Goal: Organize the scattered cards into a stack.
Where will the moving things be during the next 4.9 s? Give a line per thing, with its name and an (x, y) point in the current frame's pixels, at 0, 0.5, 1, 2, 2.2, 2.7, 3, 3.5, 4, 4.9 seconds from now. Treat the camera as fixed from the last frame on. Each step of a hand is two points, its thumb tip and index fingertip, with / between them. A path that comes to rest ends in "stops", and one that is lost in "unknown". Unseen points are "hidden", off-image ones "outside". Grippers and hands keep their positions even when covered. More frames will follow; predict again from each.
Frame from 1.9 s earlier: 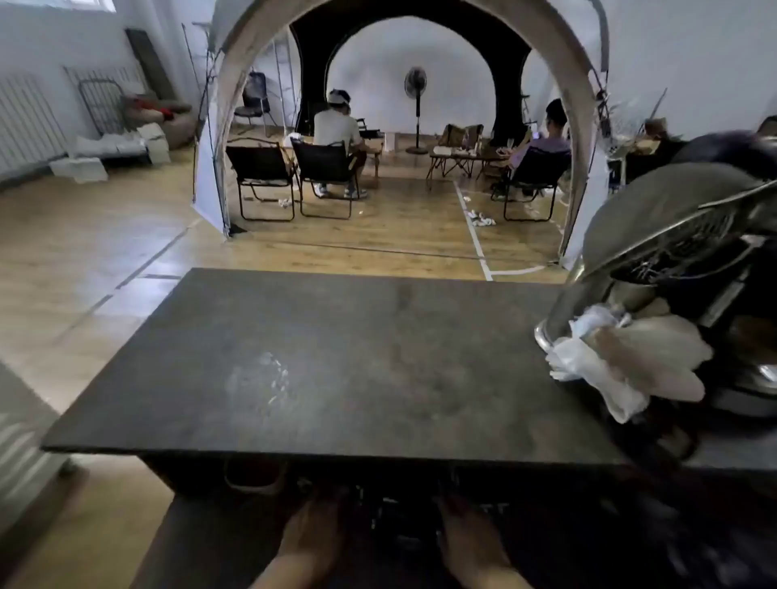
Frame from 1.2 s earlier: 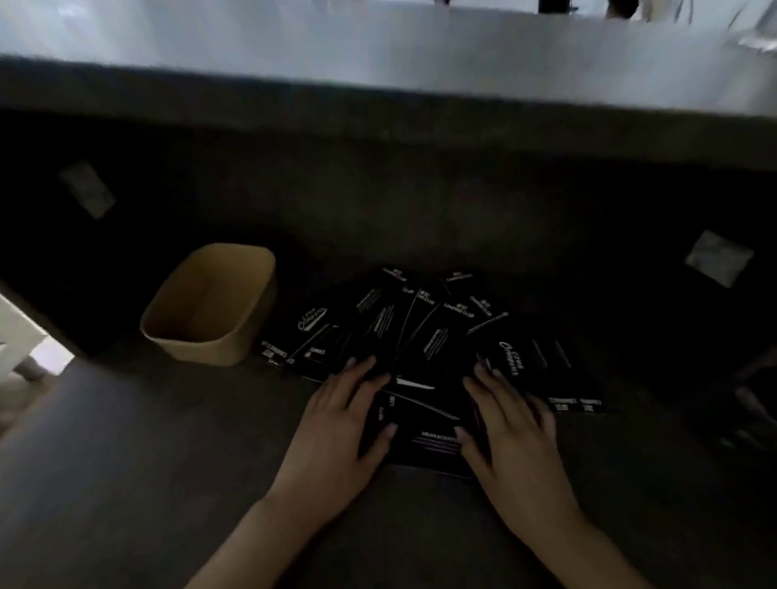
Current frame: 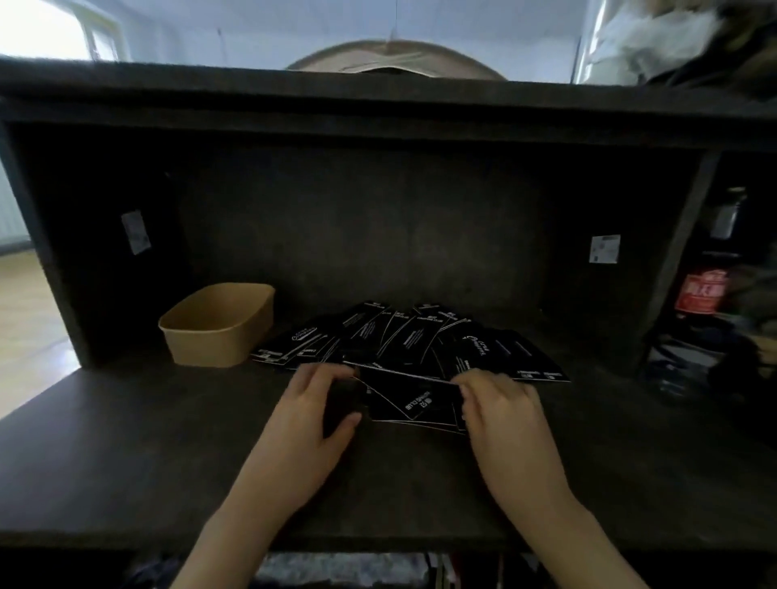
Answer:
stack of black cards: (401, 381) (380, 417) (384, 422) (374, 416) (353, 389) (375, 426) (381, 424) (386, 420) (386, 421) (391, 423)
black card: hidden (471, 397) (487, 390) hidden hidden hidden hidden hidden hidden hidden
black card: hidden hidden hidden hidden (449, 410) (411, 389) (419, 393) hidden hidden hidden
left hand: (362, 412)/(359, 369) (349, 403)/(361, 388) (357, 418)/(361, 403) (341, 406)/(353, 391) (316, 386)/(324, 370) (345, 412)/(351, 395) (354, 422)/(358, 400) (356, 422)/(363, 372) (362, 422)/(367, 357) (366, 420)/(372, 407)
right hand: (459, 396)/(444, 380) (463, 386)/(468, 372) (513, 379)/(501, 373) (438, 421)/(428, 360) (421, 425)/(421, 363) (452, 396)/(439, 396) (471, 389)/(462, 406) (460, 391)/(452, 405) (455, 399)/(435, 395) (465, 412)/(489, 376)

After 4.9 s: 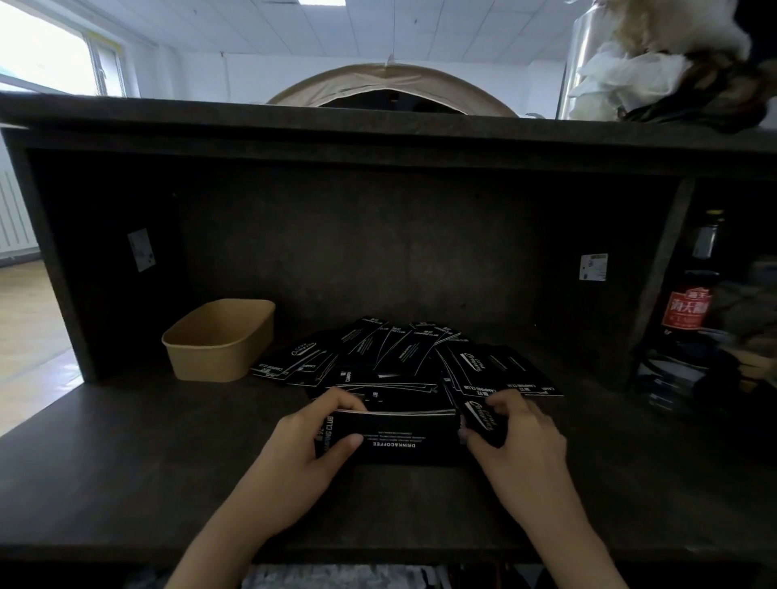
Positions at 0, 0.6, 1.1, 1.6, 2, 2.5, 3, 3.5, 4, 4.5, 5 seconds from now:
black card: (478, 413) (424, 394) hidden hidden hidden hidden hidden hidden hidden hidden hidden
left hand: (364, 433)/(370, 420) (364, 439)/(374, 370) (366, 436)/(382, 417) (361, 437)/(367, 421) (362, 438)/(368, 420) (363, 438)/(373, 377) (350, 428)/(366, 410) (356, 434)/(357, 412) (355, 433)/(376, 402) (352, 434)/(371, 413) (359, 437)/(371, 416)
right hand: (460, 426)/(483, 390) (473, 398)/(451, 405) (470, 388)/(447, 394) (455, 418)/(453, 394) (525, 391)/(511, 384) (458, 419)/(446, 440) (444, 437)/(451, 389) (512, 389)/(504, 374) (469, 416)/(444, 383) (452, 406)/(458, 360) (457, 401)/(462, 354)

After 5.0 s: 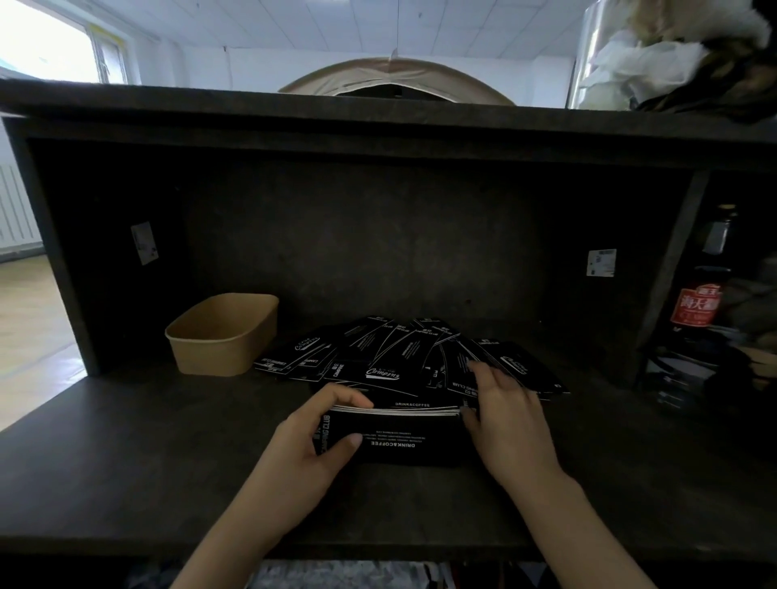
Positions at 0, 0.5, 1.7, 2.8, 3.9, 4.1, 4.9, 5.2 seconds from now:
left hand: (364, 433)/(377, 411) (362, 436)/(382, 384) (365, 441)/(375, 383) (365, 443)/(382, 417) (372, 441)/(392, 413) (378, 442)/(392, 419) stops
right hand: (463, 397)/(468, 349) (528, 372)/(515, 360) (521, 378)/(514, 360) (485, 416)/(493, 396) (465, 383)/(427, 406) (432, 415)/(414, 425) (470, 417)/(494, 384) (474, 413)/(487, 388)

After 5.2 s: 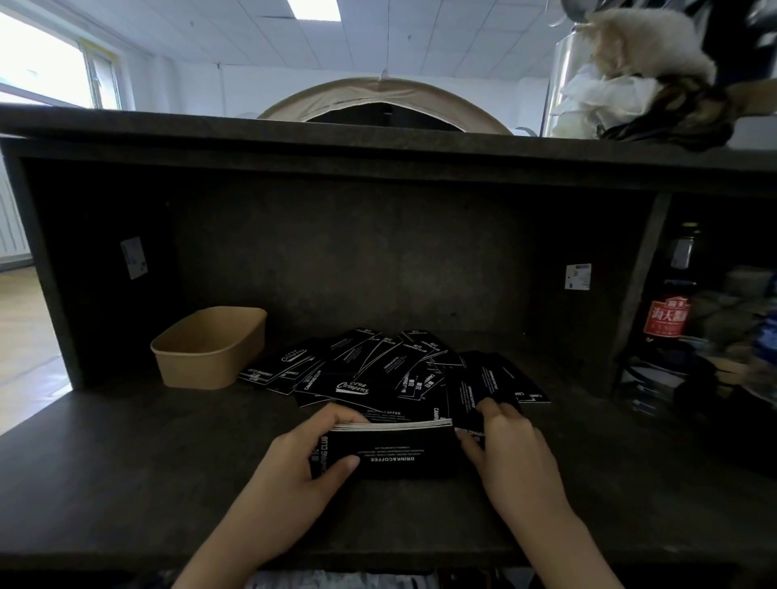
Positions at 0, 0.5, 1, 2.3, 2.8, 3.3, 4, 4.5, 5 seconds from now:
stack of black cards: (384, 451) (382, 449) (379, 448) (368, 437) (368, 431) (384, 444) (370, 436) (371, 437) (386, 438)
black card: (467, 398) (468, 396) (484, 378) hidden hidden hidden hidden hidden hidden
black card: hidden hidden hidden (492, 394) (477, 387) hidden hidden hidden hidden
black card: hidden hidden hidden hidden hidden hidden (476, 402) (474, 374) hidden
left hand: (362, 453)/(375, 430) (357, 453)/(369, 428) (355, 454)/(366, 417) (345, 452)/(357, 422) (337, 434)/(350, 410) (359, 445)/(368, 418) (346, 437)/(366, 412) (345, 438)/(360, 413) (329, 401)/(360, 410)
right hand: (456, 423)/(470, 398) (442, 429)/(450, 387) (515, 404)/(517, 382) (465, 423)/(493, 389) (538, 393)/(528, 379) (410, 440)/(419, 374) (458, 421)/(478, 392) (534, 392)/(524, 380) (455, 421)/(453, 433)

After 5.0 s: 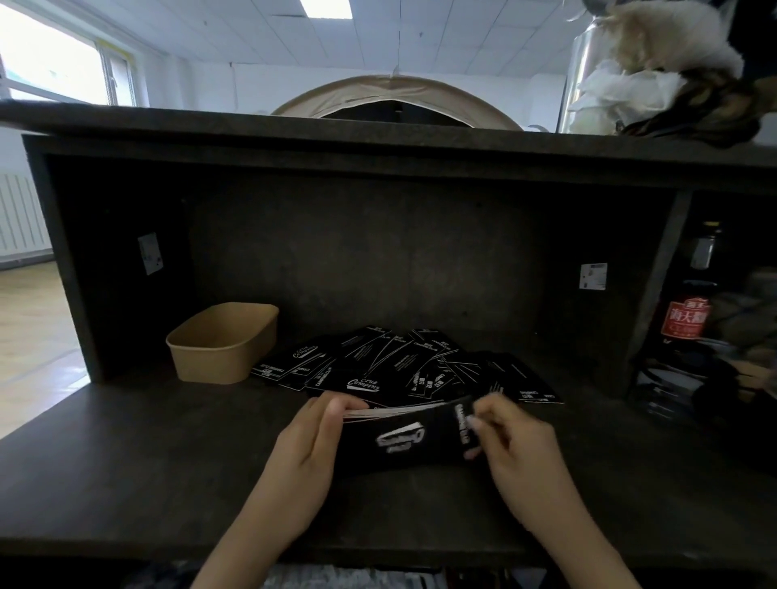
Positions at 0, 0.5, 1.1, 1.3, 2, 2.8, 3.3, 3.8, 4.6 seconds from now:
stack of black cards: (398, 436) (393, 433) (374, 432) (372, 433) (390, 441) (358, 425) (322, 392) (365, 441) (392, 449)
black card: hidden (492, 396) (482, 398) (501, 374) hidden hidden hidden hidden hidden
black card: hidden hidden hidden hidden hidden (449, 424) (389, 426) (443, 418) hidden
left hand: (342, 397)/(372, 407) (388, 441)/(399, 395) (352, 440)/(369, 402) (352, 432)/(369, 403) (369, 441)/(381, 407) (337, 429)/(348, 402) (296, 408)/(299, 390) (346, 440)/(354, 420) (378, 458)/(389, 420)
right hand: (467, 420)/(465, 432) (418, 441)/(414, 376) (464, 415)/(466, 403) (548, 397)/(546, 378) (413, 444)/(415, 373) (439, 437)/(445, 410) (415, 456)/(420, 419) (446, 421)/(444, 404) (416, 451)/(412, 435)

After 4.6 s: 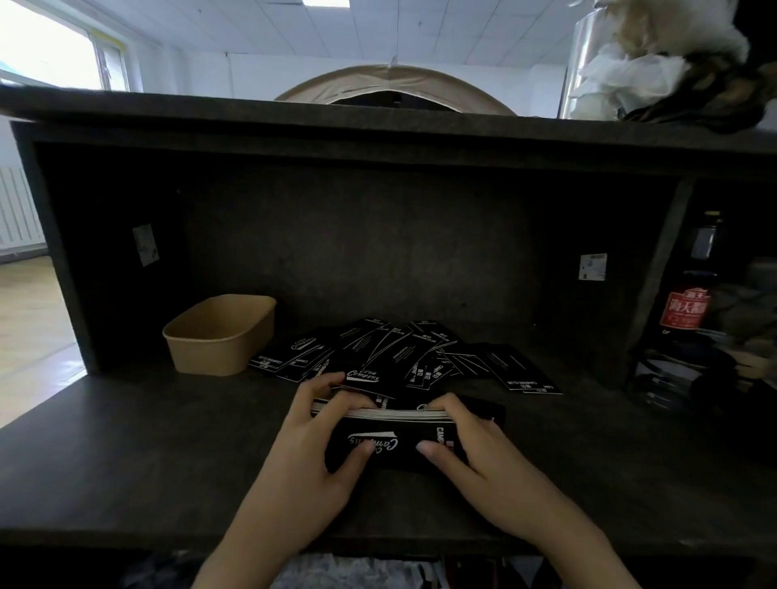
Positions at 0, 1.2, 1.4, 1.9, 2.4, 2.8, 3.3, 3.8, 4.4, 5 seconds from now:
stack of black cards: (391, 438) (374, 431) (380, 431) (385, 434) (358, 420) (378, 440) (388, 442) (334, 387) (355, 416) (391, 433)
black card: hidden (459, 414) (441, 395) hidden hidden hidden hidden hidden hidden hidden
black card: hidden hidden hidden hidden hidden hidden hidden (427, 432) (448, 427) hidden
left hand: (377, 448)/(388, 410) (356, 437)/(365, 411) (361, 437)/(360, 377) (380, 446)/(391, 404) (346, 430)/(359, 403) (359, 443)/(373, 417) (385, 447)/(387, 371) (320, 403)/(315, 379) (344, 425)/(332, 394) (378, 441)/(371, 363)
right hand: (415, 441)/(411, 425) (484, 390)/(483, 413) (493, 387)/(485, 409) (413, 435)/(399, 391) (443, 432)/(454, 383) (480, 402)/(474, 400) (423, 419)/(401, 410) (414, 455)/(428, 392) (433, 444)/(438, 401) (461, 387)/(438, 402)

